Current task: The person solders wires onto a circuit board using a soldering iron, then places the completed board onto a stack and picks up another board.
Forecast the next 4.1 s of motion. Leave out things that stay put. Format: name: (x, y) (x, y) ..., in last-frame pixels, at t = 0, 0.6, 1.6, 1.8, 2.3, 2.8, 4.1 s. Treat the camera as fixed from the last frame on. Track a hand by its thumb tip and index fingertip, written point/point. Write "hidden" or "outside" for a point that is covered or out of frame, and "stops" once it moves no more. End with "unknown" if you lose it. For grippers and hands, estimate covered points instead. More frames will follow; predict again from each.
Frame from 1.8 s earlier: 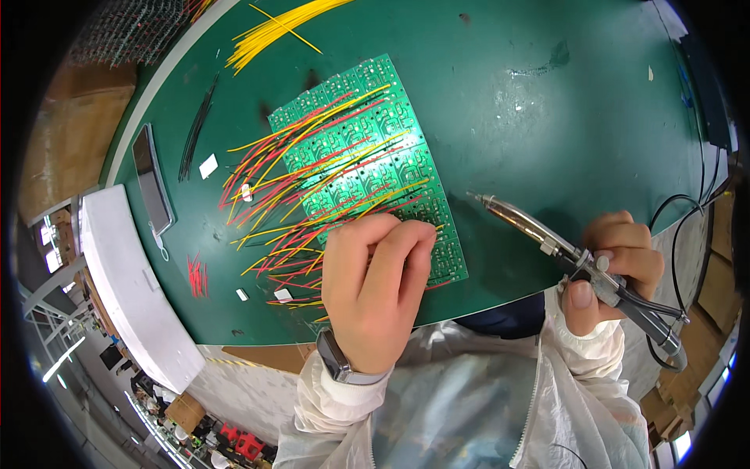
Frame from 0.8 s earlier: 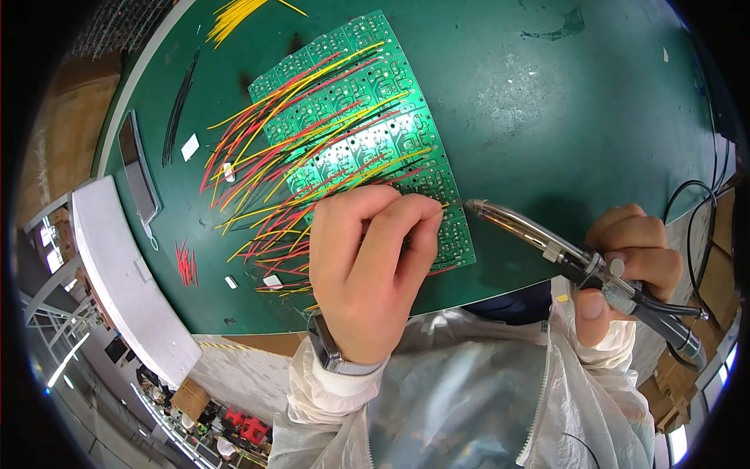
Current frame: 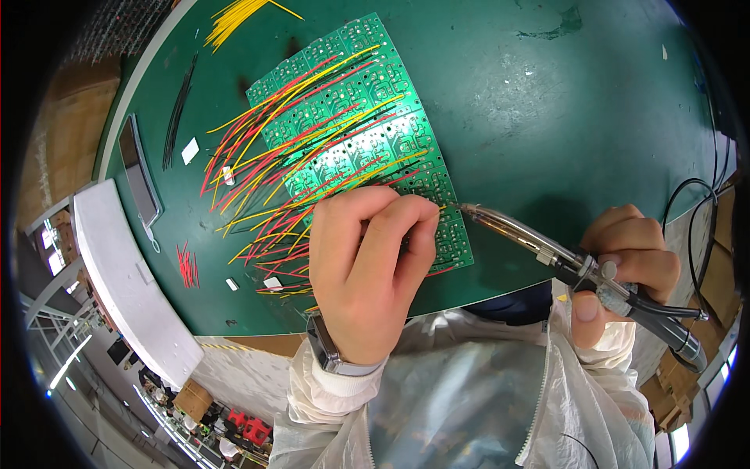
soldering iron with solder feeder: (588, 273) (584, 279) (581, 277) (590, 273) (607, 245) (613, 248) (598, 269)
yellow wire: (442, 208) (444, 207) (444, 205) (444, 203) (360, 217) stops
yellow wire: (286, 9) (286, 9) (286, 9) (286, 9) (286, 9) (304, 11) (407, 253)
left hand: (417, 224)/(419, 207) (410, 218)/(415, 206) (415, 219)/(420, 207) (418, 225)/(420, 206) (449, 257)/(406, 186) (282, 9)/outside (417, 241)/(418, 235)
right hand: (561, 297)/(617, 263) (554, 300)/(607, 272) (564, 306)/(616, 281) (567, 302)/(622, 276) (581, 273)/(635, 246) (584, 262)/(634, 238) (591, 306)/(634, 261)

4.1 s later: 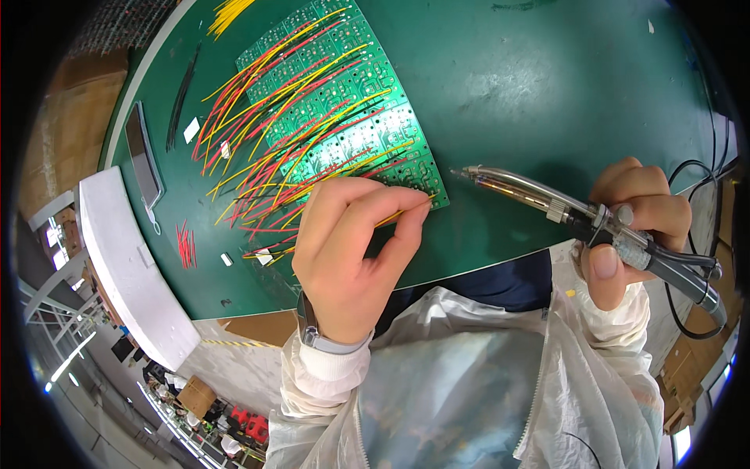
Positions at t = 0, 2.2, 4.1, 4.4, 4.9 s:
soldering iron with solder feeder: (589, 223) (571, 240) (575, 241) (581, 222) (625, 200)
yellow wire: (393, 217) (393, 214) (397, 211) (400, 209) (420, 199)
left hand: (403, 206)/(402, 196) (407, 203)/(409, 194) (407, 202)/(406, 192) (404, 200)/(406, 190) (389, 216)/(396, 195)
right hand: (585, 262)/(629, 216) (557, 280)/(605, 236) (562, 285)/(610, 241) (560, 261)/(614, 215) (597, 219)/(642, 190)

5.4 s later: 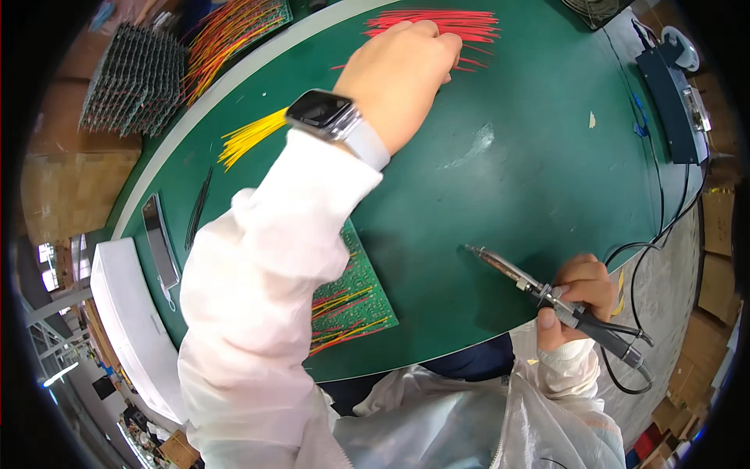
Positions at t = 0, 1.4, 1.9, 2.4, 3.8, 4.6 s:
soldering iron with solder feeder: (555, 305) (556, 306) (561, 289) (453, 147) (437, 165) (441, 168)
red wire: hidden hidden (332, 142) (275, 192) (322, 172) (315, 179)
left hand: (436, 74)/(436, 63) (519, 37)/(524, 26) (319, 140)/(323, 132) (284, 187)/(278, 182) (312, 182)/(309, 173) (322, 177)/(319, 169)
right hand: (534, 309)/(564, 290) (533, 311)/(564, 294) (540, 296)/(571, 277) (435, 163)/(464, 130) (433, 182)/(470, 143) (445, 185)/(475, 141)

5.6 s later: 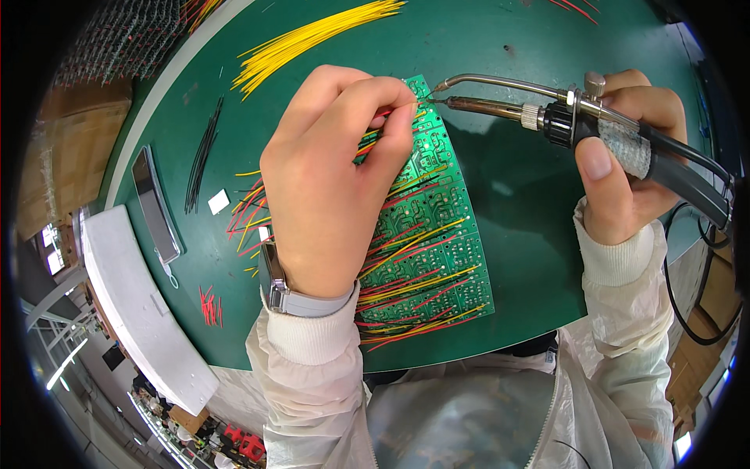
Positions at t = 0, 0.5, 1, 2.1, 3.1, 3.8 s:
soldering iron with solder feeder: (574, 125) (570, 129) (578, 134) (654, 236) (640, 221) (610, 187)
red wire: outside outside outside outside (393, 153) (434, 164)
right hand: (579, 146)/(612, 100) (575, 154)/(611, 110) (588, 164)/(622, 114) (633, 246)/(665, 223) (620, 235)/(657, 207) (605, 215)/(641, 170)

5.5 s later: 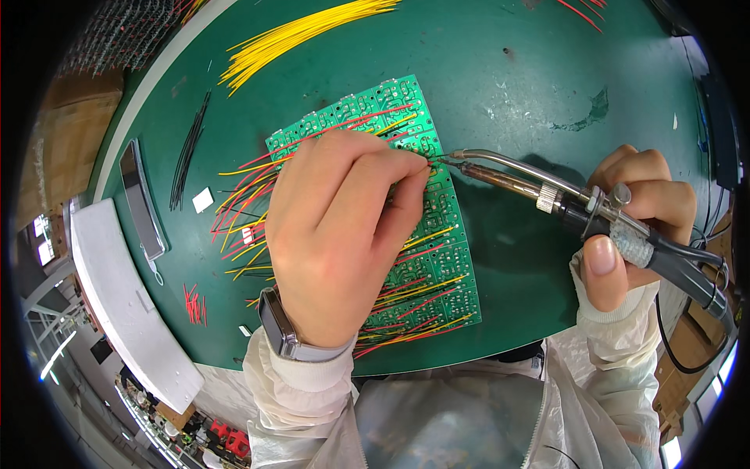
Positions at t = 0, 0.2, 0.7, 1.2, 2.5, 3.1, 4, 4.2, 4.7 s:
soldering iron with solder feeder: (589, 219) (588, 222) (586, 221) (585, 223) (636, 241) (626, 296) (626, 285) (622, 271) (622, 267)
red wire: (429, 165) (428, 167) (430, 165) hidden (357, 181) stops
red wire: (580, 14) (580, 14) (580, 14) (580, 14) (580, 14) (556, 53) (463, 183) (423, 208) (464, 14)
right hand: (578, 254)/(627, 202) (577, 259)/(627, 207) (575, 255)/(624, 207) (575, 258)/(625, 210) (627, 273)/(663, 242) (600, 293)/(638, 279) (604, 289)/(641, 275) (603, 287)/(640, 263) (603, 279)/(643, 259)

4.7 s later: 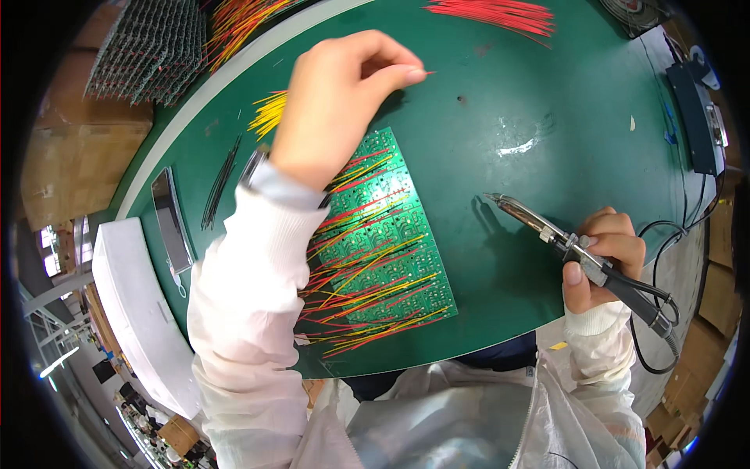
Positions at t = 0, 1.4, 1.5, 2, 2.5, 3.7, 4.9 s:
soldering iron with solder feeder: (577, 253) (580, 284) (581, 281) (578, 261) (556, 272) (538, 273) (535, 270)
red wire: (428, 73) hidden hidden (411, 219) (392, 245) (390, 235) (392, 233)
left hand: (404, 70)/(397, 66) outside outside (386, 238)/(390, 221) (400, 239)/(399, 231) (406, 232)/(405, 225) (410, 230)/(406, 225)
right hand: (561, 266)/(595, 244) (552, 280)/(587, 260) (556, 279)/(589, 260) (556, 277)/(593, 251) (537, 295)/(581, 262) (523, 301)/(565, 260) (521, 297)/(563, 255)

